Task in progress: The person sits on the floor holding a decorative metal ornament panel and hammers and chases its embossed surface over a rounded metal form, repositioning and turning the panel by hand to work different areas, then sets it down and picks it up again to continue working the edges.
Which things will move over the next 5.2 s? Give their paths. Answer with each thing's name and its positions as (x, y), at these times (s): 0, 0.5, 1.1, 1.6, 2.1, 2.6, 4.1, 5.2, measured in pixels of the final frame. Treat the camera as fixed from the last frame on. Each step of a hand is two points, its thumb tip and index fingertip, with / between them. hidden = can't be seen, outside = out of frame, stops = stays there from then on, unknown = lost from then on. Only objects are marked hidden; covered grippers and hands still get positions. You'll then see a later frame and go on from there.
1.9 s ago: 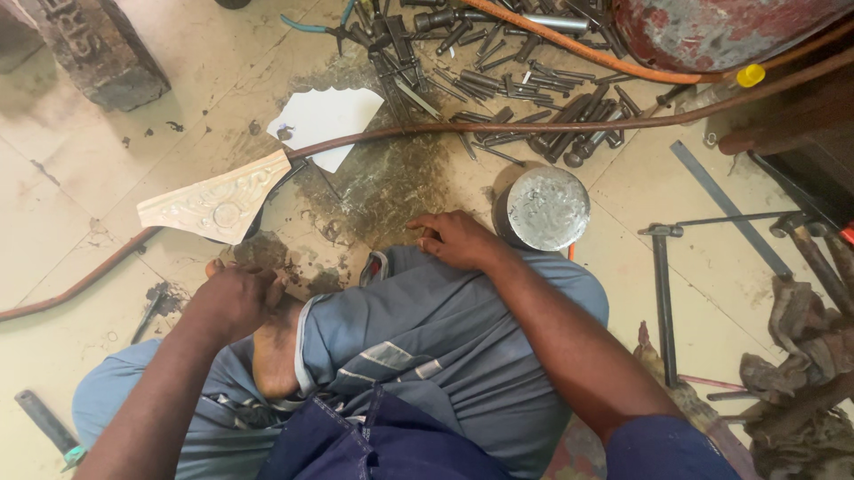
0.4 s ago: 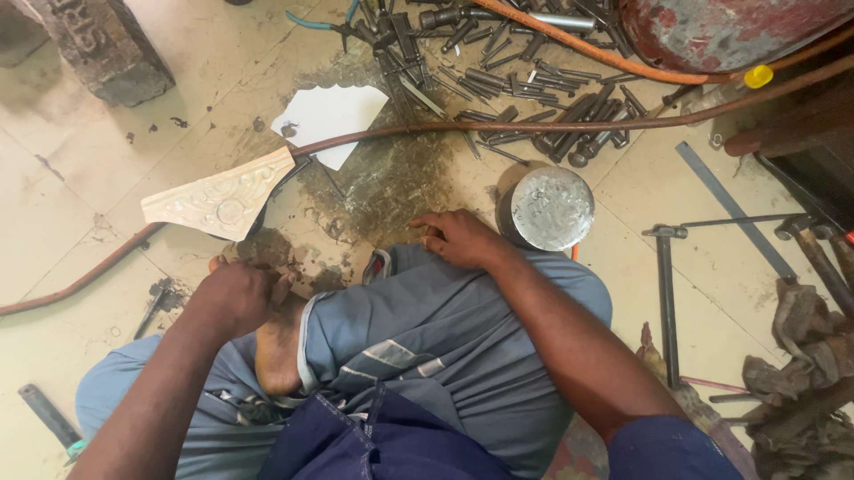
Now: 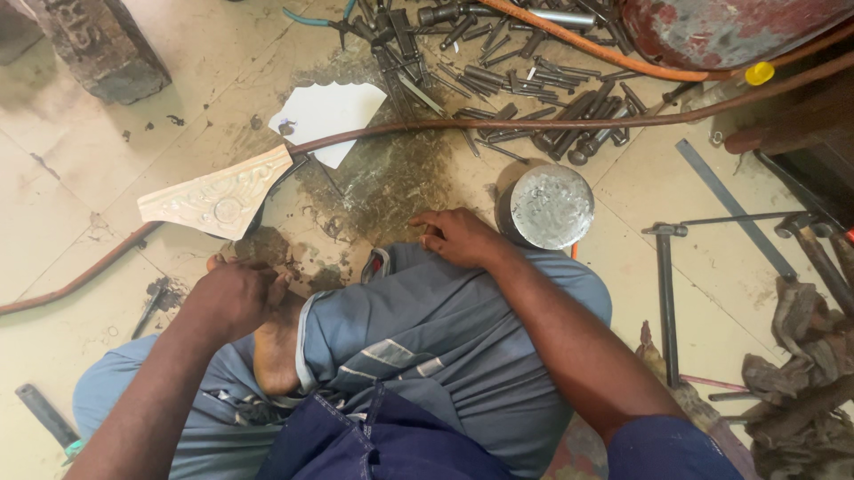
embossed triangular metal ornament panel: (222, 197) (222, 197) (222, 197) (222, 197) (223, 198) (189, 215) (327, 319) (339, 315)
left hand: (282, 283)/(270, 290) (288, 281)/(270, 290) (181, 250)/(182, 244) (197, 238)/(182, 227) (234, 232)/(232, 191) (192, 229)/(194, 212) (280, 316)/(304, 294) (298, 316)/(308, 300)
right hand: (424, 241)/(412, 223) (427, 239)/(415, 221) (442, 241)/(432, 221) (455, 222)/(453, 209) (456, 215)/(454, 202) (451, 211)/(450, 200) (403, 264)/(400, 246) (410, 247)/(406, 235)

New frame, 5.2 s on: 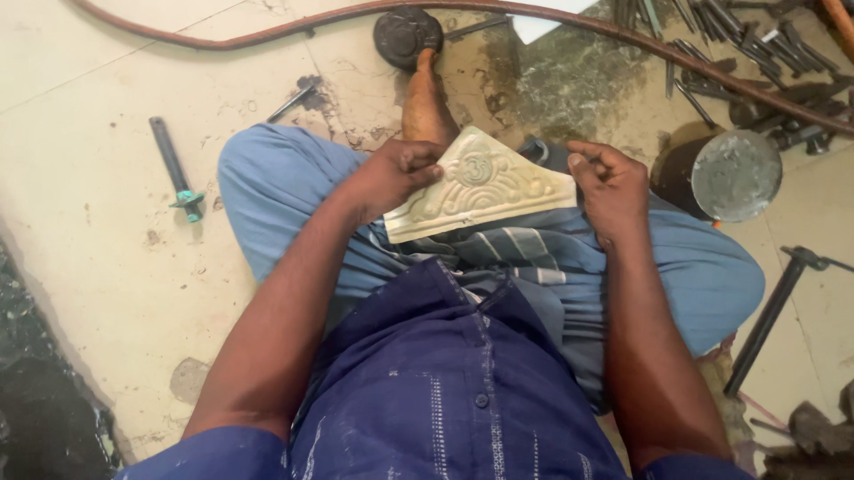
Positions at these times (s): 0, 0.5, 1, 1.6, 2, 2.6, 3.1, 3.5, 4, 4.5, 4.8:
embossed triangular metal ornament panel: (478, 189) (457, 196) stops
left hand: (441, 173)/(450, 163) (425, 179)/(434, 168) stops
right hand: (569, 158)/(568, 145) (575, 273)/(585, 252) (721, 248)/(726, 236) (700, 224)/(709, 223) (685, 221)/(693, 221) (691, 216)/(697, 219) (737, 220)/(739, 218) (747, 226)/(751, 222) (627, 215)/(636, 207) (633, 218)/(643, 206) (633, 219)/(643, 207)

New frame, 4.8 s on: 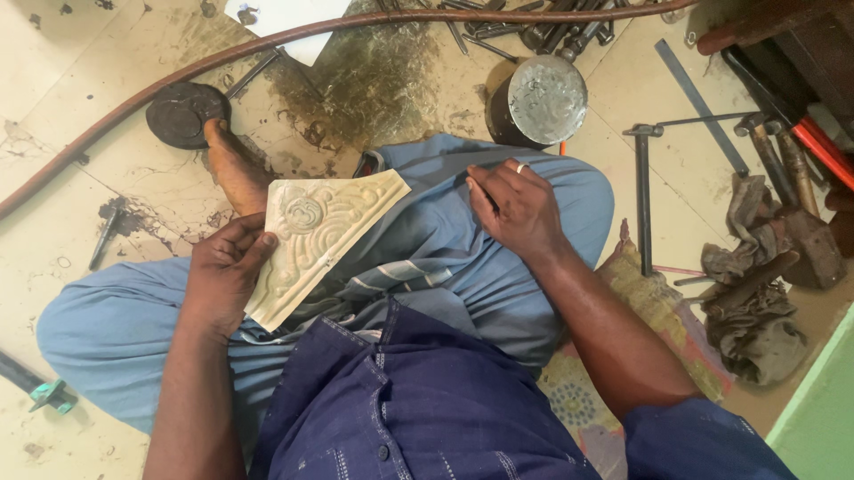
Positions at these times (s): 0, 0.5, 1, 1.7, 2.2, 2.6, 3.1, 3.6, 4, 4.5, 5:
embossed triangular metal ornament panel: (315, 236) (316, 235) (316, 235) (315, 234) (326, 227) (328, 223) stops
left hand: (273, 237)/(280, 219) (274, 237)/(280, 219) (273, 236)/(279, 218) (272, 236)/(277, 217) (284, 241)/(283, 211) (290, 248)/(284, 204) (292, 249)/(284, 204) (296, 251)/(282, 207) stops
right hand: (470, 184)/(471, 170) (470, 184)/(471, 170) (470, 184)/(470, 172) (469, 184)/(470, 170) (447, 173)/(453, 135) (384, 199)/(386, 162) (386, 202)/(385, 161) (386, 203)/(385, 163) stops

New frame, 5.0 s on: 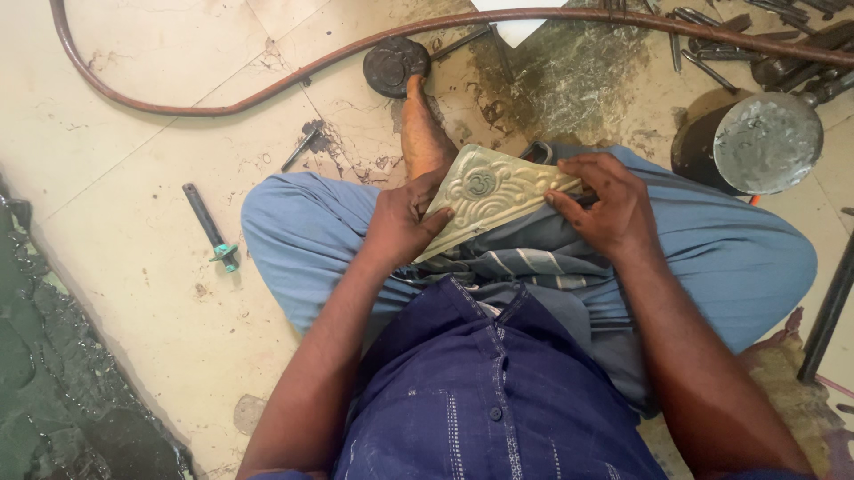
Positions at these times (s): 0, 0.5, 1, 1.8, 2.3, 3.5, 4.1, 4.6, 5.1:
embossed triangular metal ornament panel: (490, 197) (492, 195) (492, 193) (492, 188) (491, 189) (417, 217) (293, 202) (143, 94) (376, 54)
left hand: (451, 214)/(447, 165) (452, 212)/(449, 168) (452, 210)/(449, 165) (453, 207)/(447, 160) (452, 209)/(447, 160) (405, 293)/(505, 212) (258, 254)/(372, 185) (124, 124)/(208, 59) (373, 72)/(388, 80)
right hand: (547, 196)/(561, 164) (550, 196)/(564, 164) (551, 194)/(566, 163) (552, 191)/(566, 156) (552, 192)/(566, 157) (585, 178)/(574, 165) (474, 314)/(466, 291) (473, 257)/(471, 258) (480, 265)/(491, 266)

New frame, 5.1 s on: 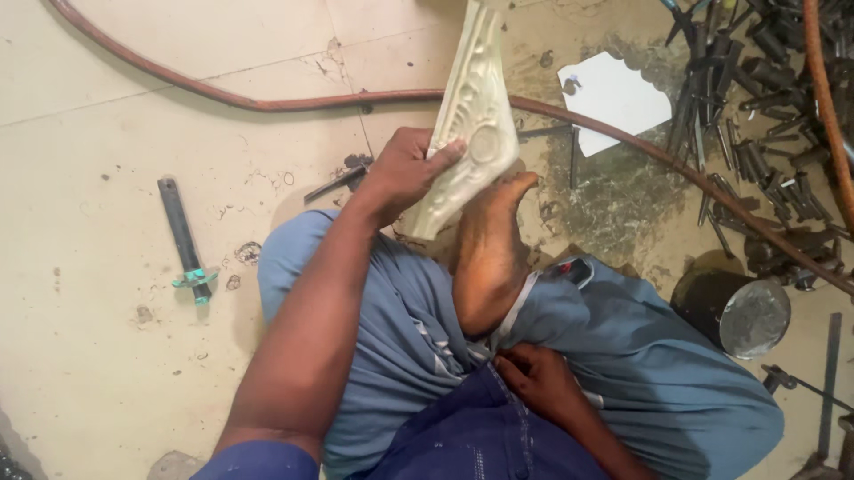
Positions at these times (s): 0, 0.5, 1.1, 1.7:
embossed triangular metal ornament panel: (470, 131) (463, 124) (470, 144) (459, 155)
left hand: (463, 150)/(468, 157) (454, 135)/(442, 103) (458, 151)/(451, 119) (461, 149)/(473, 102)
right hand: (497, 360)/(503, 360) (545, 177)/(550, 159) (494, 168)/(509, 155) (539, 207)/(536, 204)

